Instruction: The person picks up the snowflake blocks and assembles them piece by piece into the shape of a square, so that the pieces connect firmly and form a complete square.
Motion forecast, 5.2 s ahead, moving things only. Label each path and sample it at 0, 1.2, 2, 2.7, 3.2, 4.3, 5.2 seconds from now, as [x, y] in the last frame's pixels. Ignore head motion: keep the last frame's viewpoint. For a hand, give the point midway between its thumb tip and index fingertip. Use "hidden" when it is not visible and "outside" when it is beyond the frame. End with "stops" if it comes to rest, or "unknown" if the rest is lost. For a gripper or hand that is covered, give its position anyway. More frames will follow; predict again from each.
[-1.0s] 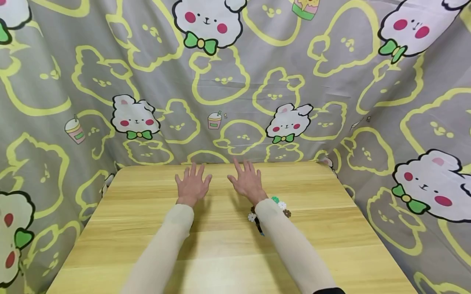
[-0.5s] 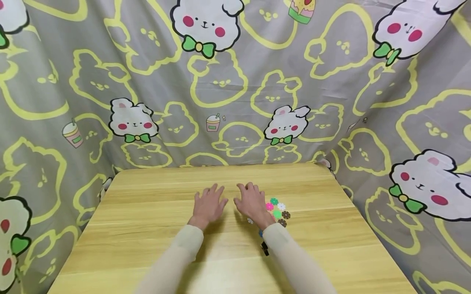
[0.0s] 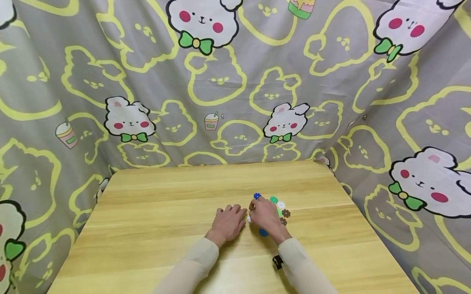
white snowflake block: [249, 219] [246, 225] [242, 230] [239, 217] [236, 215] [232, 218] [232, 221]
light blue snowflake block: [263, 232] [264, 231] [265, 236] [252, 220] [248, 216] [242, 218] [241, 221]
left hand: [245, 217] [244, 228] [239, 229] [240, 217] [235, 213] [231, 217] [231, 220]
right hand: [251, 213] [263, 234] [265, 240] [252, 226] [246, 222] [240, 223] [239, 226]

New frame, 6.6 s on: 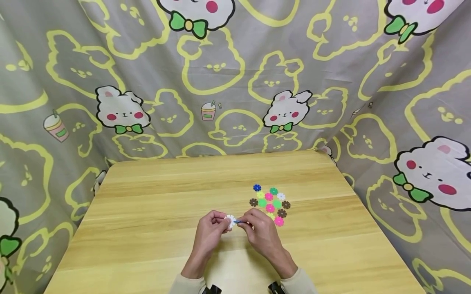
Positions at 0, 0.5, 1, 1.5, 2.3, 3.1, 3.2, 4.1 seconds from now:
white snowflake block: [230, 221] [227, 219] [226, 218] [227, 219] [221, 218] [217, 216] stops
light blue snowflake block: [240, 222] [235, 220] [234, 219] [234, 218] [228, 218] [225, 217] stops
left hand: [229, 221] [226, 219] [225, 217] [226, 217] [221, 216] [217, 216] stops
right hand: [238, 225] [235, 223] [234, 221] [234, 220] [227, 221] [246, 214] [249, 214] [258, 216]

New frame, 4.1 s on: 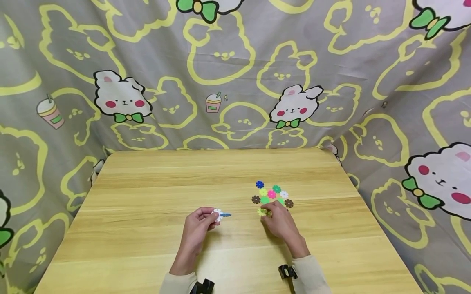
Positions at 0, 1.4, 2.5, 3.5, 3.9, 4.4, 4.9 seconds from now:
yellow snowflake block: [262, 212] [263, 214] [259, 207] [247, 206] [243, 208] [238, 209] [235, 211]
right hand: [262, 215] [262, 218] [257, 208] [245, 207] [241, 209] [236, 211] [233, 212]

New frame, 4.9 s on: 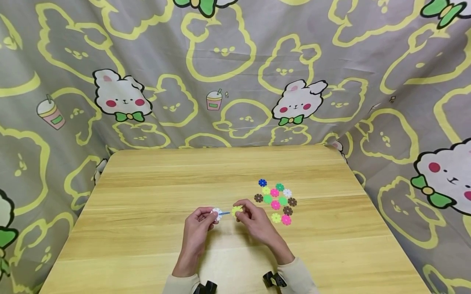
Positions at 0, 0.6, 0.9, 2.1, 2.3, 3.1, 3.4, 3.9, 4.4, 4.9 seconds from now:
left hand: [216, 213] [218, 213] [218, 213] [218, 214] [219, 216] [216, 216] [215, 215] [222, 211] [229, 214] [230, 214]

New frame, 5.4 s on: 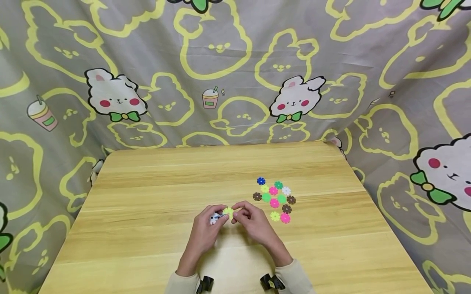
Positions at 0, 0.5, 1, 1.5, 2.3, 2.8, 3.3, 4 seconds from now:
yellow snowflake block: [275, 216] [275, 216] [275, 215] [274, 215] [275, 217] [274, 218] [273, 217] [265, 209]
right hand: [233, 213] [251, 211] [267, 214] [272, 218] [273, 220] [272, 222] [271, 221] [265, 211]

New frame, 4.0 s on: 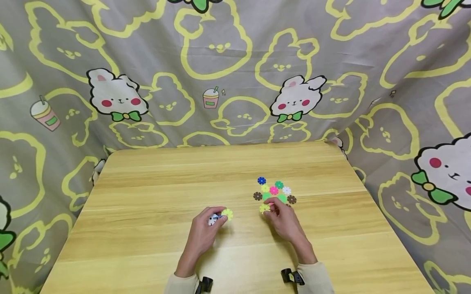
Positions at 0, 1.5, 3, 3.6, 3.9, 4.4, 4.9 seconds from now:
yellow snowflake block: [265, 208] [245, 212] [240, 214] stops
right hand: [265, 210] [245, 215] [241, 218] stops

